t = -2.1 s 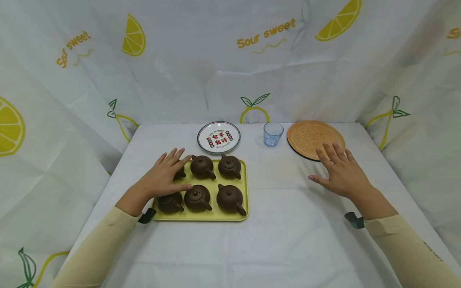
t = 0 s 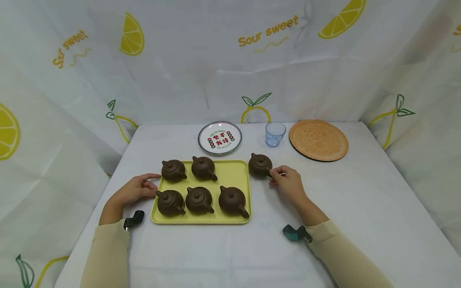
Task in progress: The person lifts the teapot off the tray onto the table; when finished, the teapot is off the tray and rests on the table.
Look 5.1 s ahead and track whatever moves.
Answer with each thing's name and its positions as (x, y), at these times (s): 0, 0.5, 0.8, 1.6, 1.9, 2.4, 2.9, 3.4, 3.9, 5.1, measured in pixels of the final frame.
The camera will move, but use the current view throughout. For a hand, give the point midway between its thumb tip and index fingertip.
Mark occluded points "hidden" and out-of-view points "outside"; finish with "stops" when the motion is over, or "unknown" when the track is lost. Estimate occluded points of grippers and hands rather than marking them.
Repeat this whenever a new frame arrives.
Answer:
brown clay teapot: (232, 200) (232, 200) (232, 200) (232, 200) (233, 197) (256, 181) (286, 163) (291, 163) stops
right hand: (276, 173) (279, 175) (273, 189) (248, 215) (253, 211) (276, 195) (304, 177) (307, 173) (308, 176) (214, 209)

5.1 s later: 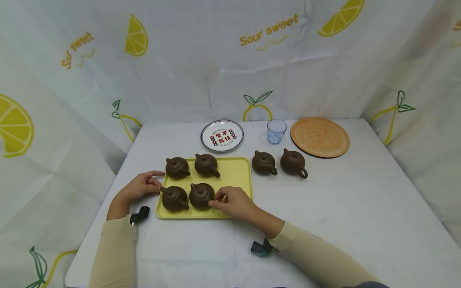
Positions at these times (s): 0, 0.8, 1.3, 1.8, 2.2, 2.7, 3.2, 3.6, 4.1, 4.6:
brown clay teapot: (202, 196) (208, 191) (240, 171) (285, 158) (318, 156) (329, 164) stops
right hand: (217, 205) (226, 199) (261, 180) (306, 168) (339, 166) (350, 173) (347, 175) (333, 159) (245, 169) (219, 173)

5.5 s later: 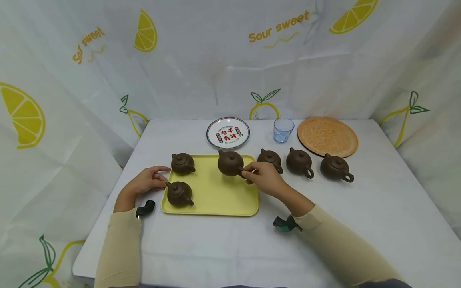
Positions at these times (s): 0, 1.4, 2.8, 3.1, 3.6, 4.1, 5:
brown clay teapot: (230, 163) (274, 195) stops
brown clay teapot: (179, 194) (179, 194) (179, 194) (179, 194) (181, 196) (193, 193) (261, 175)
right hand: (248, 175) (294, 210) (202, 206) (193, 203) (194, 204) (209, 202) (281, 187)

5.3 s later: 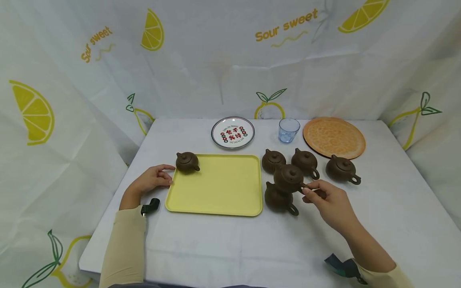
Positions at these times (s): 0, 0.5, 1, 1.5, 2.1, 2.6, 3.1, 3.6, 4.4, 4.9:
brown clay teapot: (289, 178) (312, 194) (314, 200) stops
brown clay teapot: (187, 162) (187, 162) (187, 162) (187, 162) (187, 162) (187, 162) (186, 163) (187, 164) (225, 157) (270, 164)
right hand: (309, 190) (331, 207) (332, 215) (327, 198) (236, 186) (206, 168) (199, 170) (203, 169) (244, 165) (290, 173)

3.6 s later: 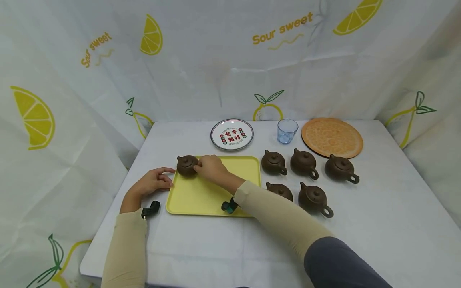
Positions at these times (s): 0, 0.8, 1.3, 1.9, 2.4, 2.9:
brown clay teapot: (187, 166) (225, 158) (269, 165) (317, 173) (343, 188) (352, 201)
right hand: (203, 170) (243, 165) (289, 172) (340, 183) (368, 202) (377, 213)

